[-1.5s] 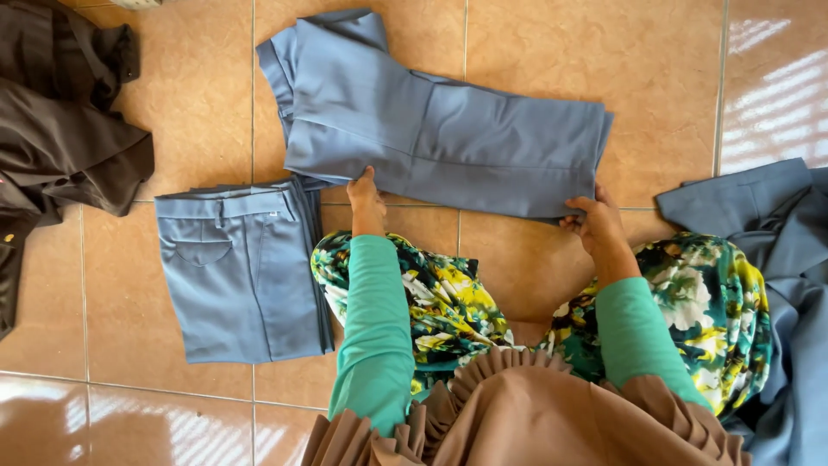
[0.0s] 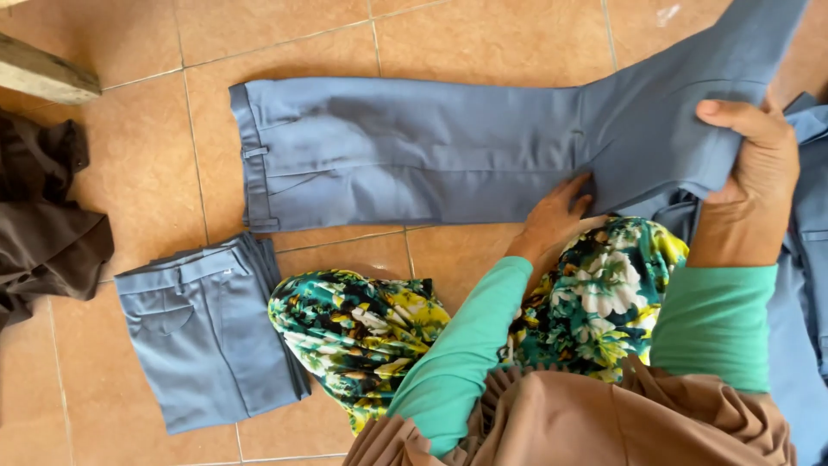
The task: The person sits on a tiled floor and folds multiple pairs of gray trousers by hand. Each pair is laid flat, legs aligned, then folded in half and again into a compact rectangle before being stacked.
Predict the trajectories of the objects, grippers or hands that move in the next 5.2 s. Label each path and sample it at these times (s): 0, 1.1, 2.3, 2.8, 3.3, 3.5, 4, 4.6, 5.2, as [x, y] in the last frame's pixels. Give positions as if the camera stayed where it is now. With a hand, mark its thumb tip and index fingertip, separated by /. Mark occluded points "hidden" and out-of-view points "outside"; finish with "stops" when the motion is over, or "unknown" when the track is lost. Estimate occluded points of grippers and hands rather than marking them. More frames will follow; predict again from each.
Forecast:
gray trousers: [517, 149] [423, 167] [454, 189] [447, 182] [450, 189] [436, 205] [391, 180] [445, 184] [371, 231]
left hand: [596, 205]/[589, 174] [404, 203]/[413, 182] [397, 254]/[373, 242] [382, 240]/[360, 228] [415, 238]/[378, 241] [394, 246]/[392, 262] [436, 176]/[418, 141] [445, 239]/[428, 233] [330, 273]/[319, 261]
right hand: [699, 108]/[721, 60] [565, 172]/[573, 145] [512, 222]/[511, 195] [512, 225]/[507, 199] [476, 274]/[483, 214] [476, 267]/[472, 218] [449, 255]/[457, 237] [465, 242]/[480, 234] [444, 160]/[446, 149]

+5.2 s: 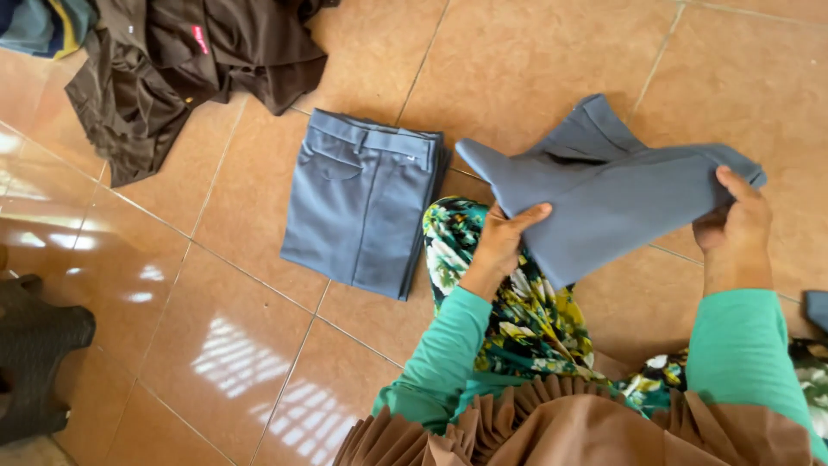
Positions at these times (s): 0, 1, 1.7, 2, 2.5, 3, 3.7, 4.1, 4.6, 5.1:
gray trousers: [608, 194] [365, 199] [359, 186] stops
left hand: [548, 209]/[536, 193] [358, 258]/[339, 258] [370, 188]/[345, 167] [388, 175]/[362, 155] [517, 162]/[504, 130] [746, 224]/[757, 185] outside outside outside outside
right hand: [715, 170]/[724, 161] [422, 153]/[441, 135] [410, 176]/[396, 139] [415, 183]/[402, 144] [553, 174]/[570, 134] [768, 246]/outside outside outside outside outside

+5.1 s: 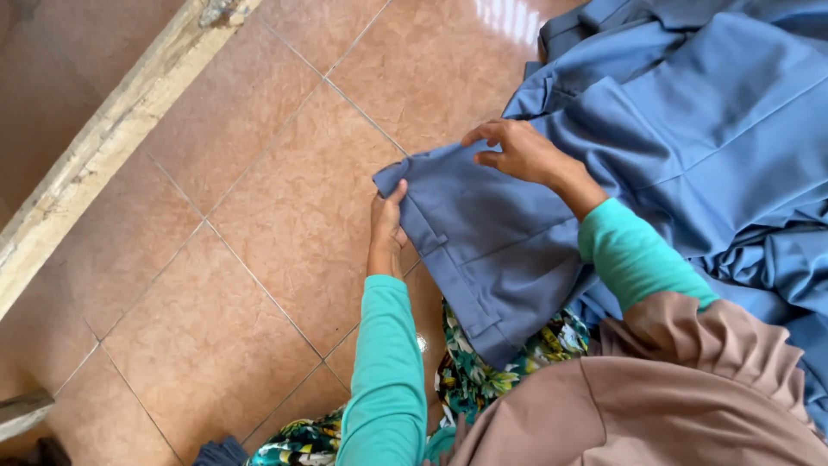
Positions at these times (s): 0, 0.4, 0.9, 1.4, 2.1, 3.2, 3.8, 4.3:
gray trousers: [647, 162] [591, 181] [548, 202] [534, 205] [529, 205] [297, 314] [223, 388] [199, 387]
left hand: [411, 174]/[393, 173] [381, 223]/[402, 233] [384, 272]/[412, 258] [392, 282]/[402, 268] [381, 269]/[382, 270] [322, 336]/[341, 343] [266, 391]/[229, 404] [292, 352]/[293, 340]
right hand: [476, 158]/[464, 142] [472, 306]/[461, 285] [434, 266]/[437, 261] [418, 240]/[424, 236] [409, 298]/[391, 286] [343, 347]/[342, 348] [357, 332]/[356, 333] [387, 284]/[377, 280]

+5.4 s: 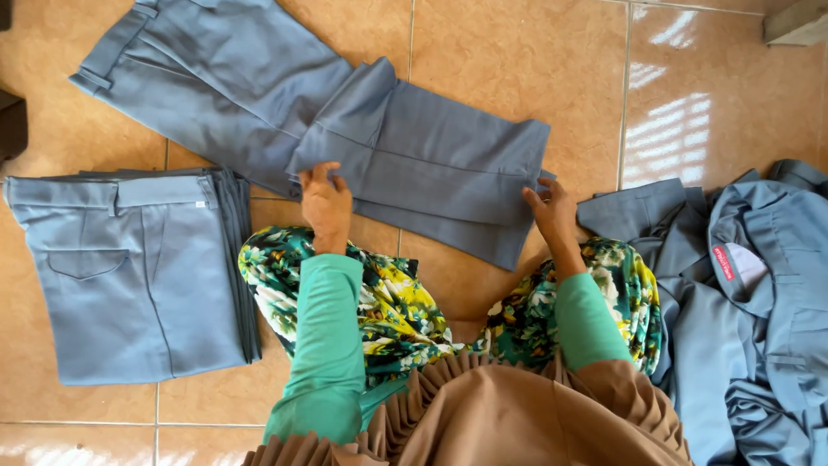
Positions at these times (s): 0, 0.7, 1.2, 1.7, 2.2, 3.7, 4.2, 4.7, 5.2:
gray trousers: [336, 129] [344, 141] [333, 138] [381, 145] [488, 162] [532, 161] [498, 175] [500, 173] [498, 167]
left hand: [335, 180]/[339, 169] [333, 174]/[329, 185] [338, 181]/[287, 172] [389, 170]/[389, 151] [545, 240]/[547, 227] [462, 176]/[480, 183] [439, 197]/[413, 184] [436, 204]/[396, 187] [455, 215]/[413, 209]
right hand: [525, 190]/[541, 183] [521, 220]/[537, 213] [514, 230]/[546, 226] [602, 214]/[610, 194] [680, 156]/[694, 151] [536, 173]/[559, 133] [511, 236]/[529, 208] [518, 235]/[536, 208] [528, 218]/[539, 185]

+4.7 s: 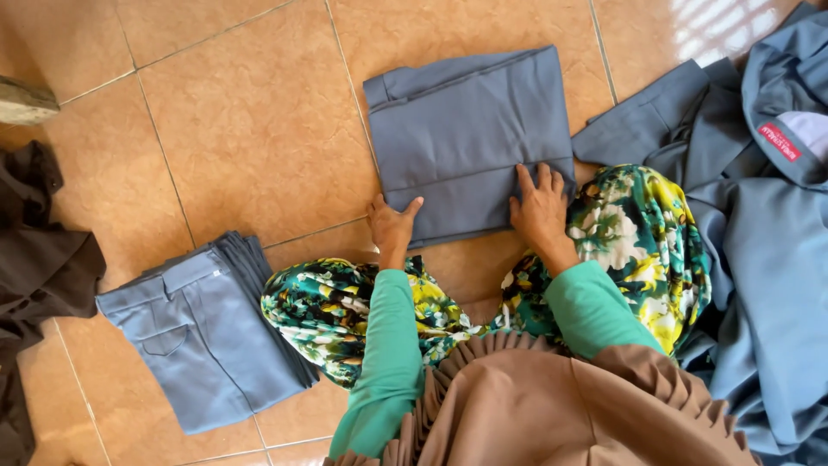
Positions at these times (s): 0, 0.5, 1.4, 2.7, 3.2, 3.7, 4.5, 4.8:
gray trousers: [471, 145] [466, 140] [375, 173] [327, 205] [188, 332] [198, 331] [190, 324] [190, 324]
left hand: [420, 200]/[380, 196] [439, 204]/[403, 210] [356, 170]/[332, 137] [274, 266]/[271, 249] [211, 402]/[200, 400] [226, 401]/[210, 408] [268, 289]/[253, 275] [322, 223]/[291, 216]
right hand: [511, 201]/[521, 167] [518, 179]/[516, 142] [448, 224]/[448, 205] [351, 73]/[374, 71] [204, 273]/[207, 252] [211, 267]/[221, 248] [264, 227]/[259, 213] [341, 207]/[345, 176]

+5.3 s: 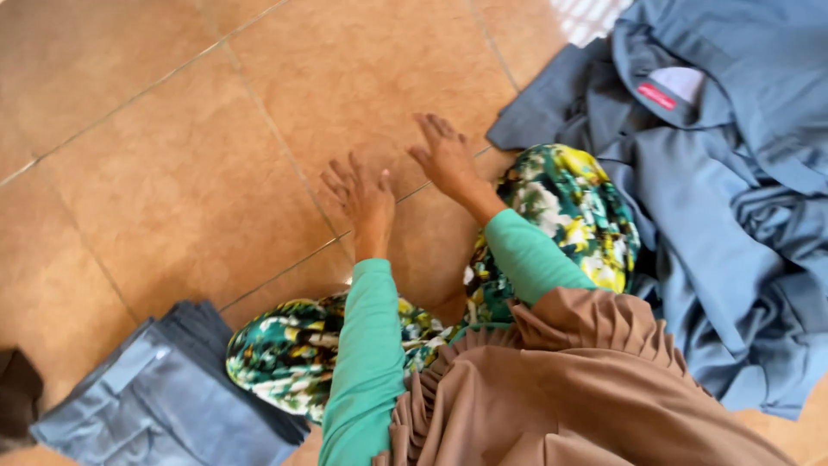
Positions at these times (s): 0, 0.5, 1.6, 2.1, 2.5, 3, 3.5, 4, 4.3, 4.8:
gray trousers: [737, 78] [737, 78] [740, 104] [663, 120] [658, 119] [639, 122] [572, 110] [496, 103] [451, 121] [430, 133]
left hand: [385, 174]/[350, 156] [686, 165]/[701, 128] [548, 105]/[533, 116] [521, 101]/[474, 103] [519, 98]/[472, 102] [484, 90]/[465, 83] [393, 129]/[371, 123] [307, 191]/[286, 191] [248, 254]/[225, 261] [318, 207]/[342, 229]
right hand: [409, 149]/[416, 115] [742, 159]/[789, 116] outside [523, 140]/[533, 123] [588, 144]/[600, 117] [589, 159]/[599, 120] [493, 123]/[480, 108] [413, 179]/[393, 157] [369, 223]/[340, 209] [354, 232]/[341, 221]

